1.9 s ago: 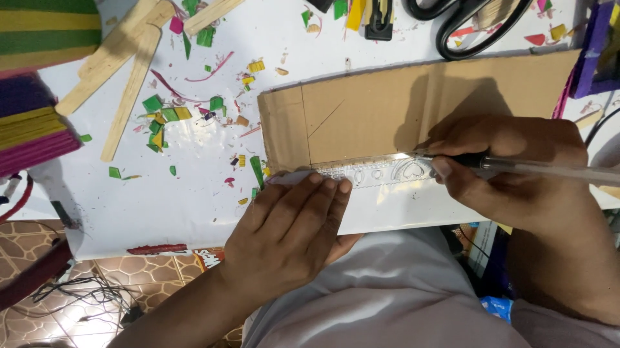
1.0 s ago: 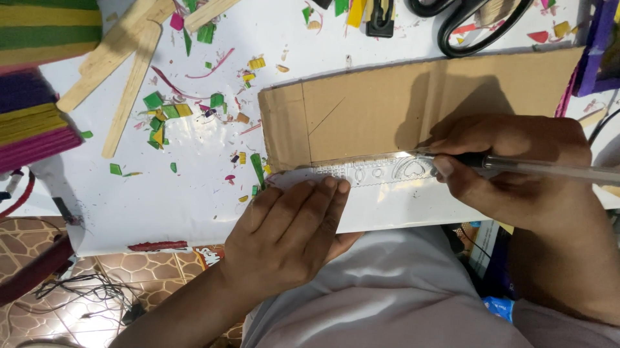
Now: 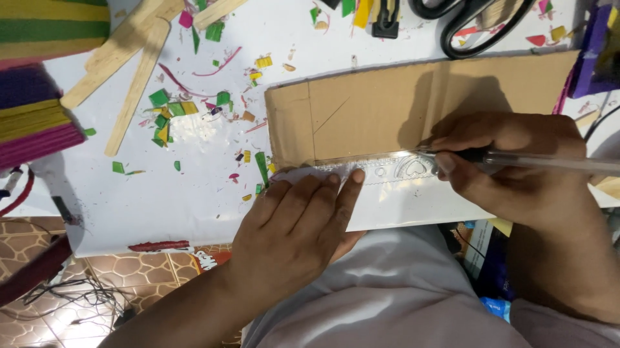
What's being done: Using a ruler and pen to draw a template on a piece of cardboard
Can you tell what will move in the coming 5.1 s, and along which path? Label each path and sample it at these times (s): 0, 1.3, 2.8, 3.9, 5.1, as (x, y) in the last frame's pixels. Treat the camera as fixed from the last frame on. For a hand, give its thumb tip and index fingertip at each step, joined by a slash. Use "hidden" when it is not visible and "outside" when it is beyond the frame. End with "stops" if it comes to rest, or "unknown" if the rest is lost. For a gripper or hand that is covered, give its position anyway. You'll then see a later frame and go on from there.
clear plastic stencil ruler: (409, 167) (412, 168) (412, 168) (406, 190) (419, 95)
clear ballpoint pen with black grip: (531, 161) (535, 165) (534, 162) (466, 200) (498, 147)
left hand: (369, 235)/(357, 177) (368, 211)/(363, 166) (367, 215)/(363, 165) (321, 169)/(321, 142) (317, 120)/(306, 106)
right hand: (440, 162)/(446, 148) (432, 156)/(439, 148) (433, 158)/(438, 145) (413, 195)/(422, 171) (446, 128)/(454, 117)

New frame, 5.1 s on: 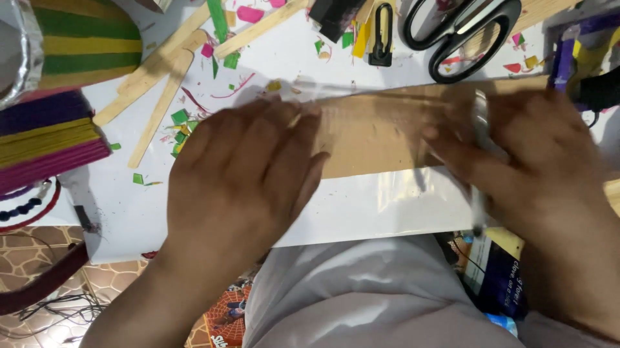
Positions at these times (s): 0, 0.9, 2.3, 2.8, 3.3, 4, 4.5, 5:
clear plastic stencil ruler: (407, 118) (394, 125) (406, 124) (409, 122) (403, 127) (403, 125) stops
clear ballpoint pen with black grip: (480, 162) (458, 161) (471, 152) stops
left hand: (319, 140)/(309, 128) (303, 131)/(310, 129) (319, 132)/(334, 126) (344, 151)/(344, 127) (351, 166)/(344, 136) (347, 164)/(345, 136) (364, 142)/(369, 128) (377, 134)/(367, 130)
right hand: (433, 146)/(440, 136) (415, 146)/(408, 131) (427, 139)/(425, 120) (426, 139)/(424, 123) (428, 146)/(420, 124) (427, 136)/(427, 118) (424, 137)/(421, 122) (425, 139)/(423, 123)

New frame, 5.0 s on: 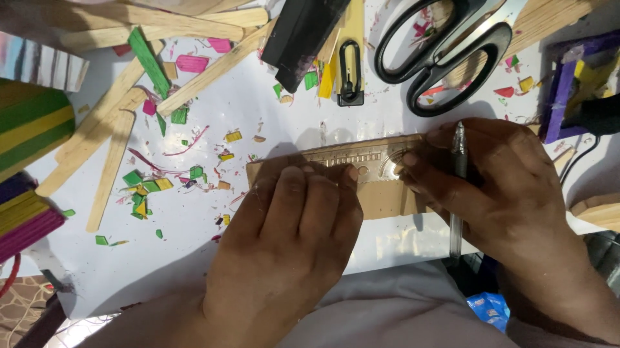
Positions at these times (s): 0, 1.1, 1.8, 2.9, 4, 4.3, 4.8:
clear plastic stencil ruler: (387, 162) (391, 163) (388, 165) (371, 237) (373, 217) stops
clear ballpoint pen with black grip: (458, 191) (527, 159) (521, 154) (552, 192) (528, 173) (525, 170) (516, 174)
left hand: (351, 183)/(338, 181) (370, 175)/(344, 155) (369, 174)/(342, 157) (366, 200)/(358, 215) (381, 230)/(376, 183) stops
right hand: (409, 169)/(406, 157) (425, 150)/(432, 134) (421, 142)/(428, 129) (452, 161)/(450, 126) (417, 155)/(423, 148) (412, 151)/(419, 145) (409, 150)/(418, 144)

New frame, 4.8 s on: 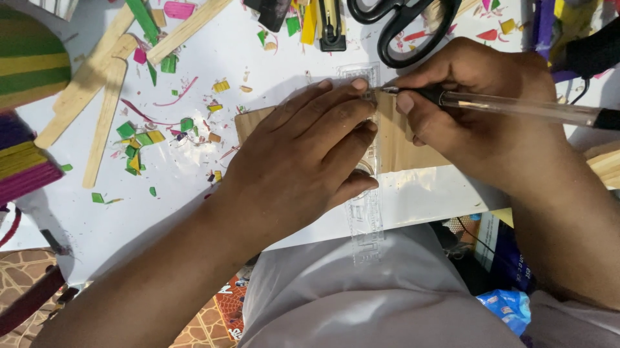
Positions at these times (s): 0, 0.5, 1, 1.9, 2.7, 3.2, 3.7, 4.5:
clear plastic stencil ruler: (366, 166) (366, 166) (366, 166) (366, 166) (367, 166) (367, 166) (366, 166) (355, 145)
clear ballpoint pen with black grip: (506, 106) (506, 108) (505, 116) (505, 157) (512, 91) (493, 160) (489, 158) (434, 179)
left hand: (374, 182)/(368, 126) (374, 181)/(367, 126) (374, 182)/(367, 128) (373, 181)/(366, 130) (377, 182)/(368, 129) (374, 181)/(369, 130) (373, 182)/(365, 132) (325, 162)/(307, 96)
right hand: (400, 96)/(409, 88) (400, 99)/(408, 92) (402, 109)/(411, 98) (401, 172)/(396, 163) (401, 94)/(407, 81) (397, 168)/(396, 159) (393, 176)/(392, 174) (382, 207)/(388, 151)

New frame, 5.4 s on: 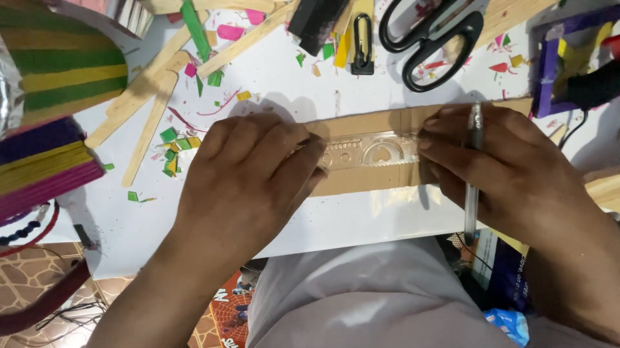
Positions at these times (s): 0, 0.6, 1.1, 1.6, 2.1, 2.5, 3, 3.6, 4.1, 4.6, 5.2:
clear plastic stencil ruler: (380, 151) (375, 145) (375, 141) (373, 140) (375, 141) (375, 142) (375, 142) (376, 142) (376, 142) (370, 148) (360, 148)
clear ballpoint pen with black grip: (473, 174) (463, 163) (463, 158) (462, 156) (462, 159) (463, 159) (462, 159) (463, 160) (461, 159) (470, 140) (458, 137)
left hand: (323, 162)/(315, 143) (318, 151)/(308, 158) (316, 145)/(304, 162) (311, 148)/(307, 161) (311, 152)/(311, 159) (309, 154)/(309, 160) (307, 150)/(315, 150) (315, 155)/(323, 145) (321, 166)/(345, 145) (318, 171)/(341, 149) (322, 168)/(340, 147)
right hand: (428, 169)/(424, 146) (426, 147)/(403, 135) (424, 132)/(399, 131) (420, 135)/(401, 133) (420, 133)/(401, 132) (426, 138)/(404, 136) (424, 135)/(402, 136) (429, 135)/(406, 133) (436, 141)/(410, 134) (386, 150)/(376, 131) (371, 144)/(357, 128)

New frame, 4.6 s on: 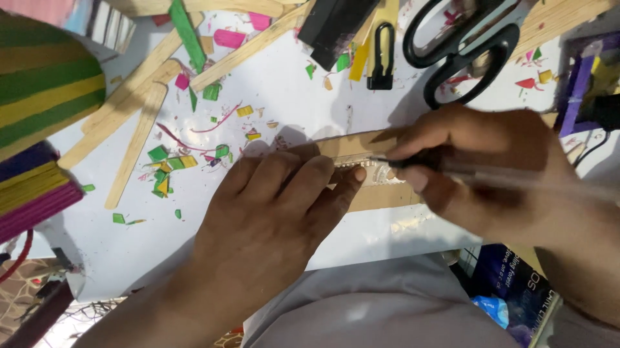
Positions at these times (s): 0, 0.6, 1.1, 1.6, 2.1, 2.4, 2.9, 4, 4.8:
clear plastic stencil ruler: (387, 172) (377, 172) (384, 173) (389, 170) (393, 169) (392, 169) (394, 169) (394, 167) (386, 206)
clear ballpoint pen with black grip: (504, 176) (487, 166) (499, 174) (520, 163) (528, 163) (536, 157) (527, 161) (542, 157) (476, 231)
left hand: (329, 195)/(355, 172) (334, 193)/(355, 170) (327, 193)/(356, 168) (331, 189)/(358, 168) (332, 185)/(360, 167) (334, 186)/(359, 168) (337, 185)/(359, 166) (332, 186)/(361, 166) (311, 215)/(300, 197)
right hand: (407, 177)/(395, 155) (387, 166)/(372, 147) (403, 164)/(392, 143) (423, 153)/(414, 138) (434, 154)/(423, 139) (445, 158)/(432, 136) (435, 156)/(421, 135) (450, 155)/(434, 133) (428, 206)/(429, 194)

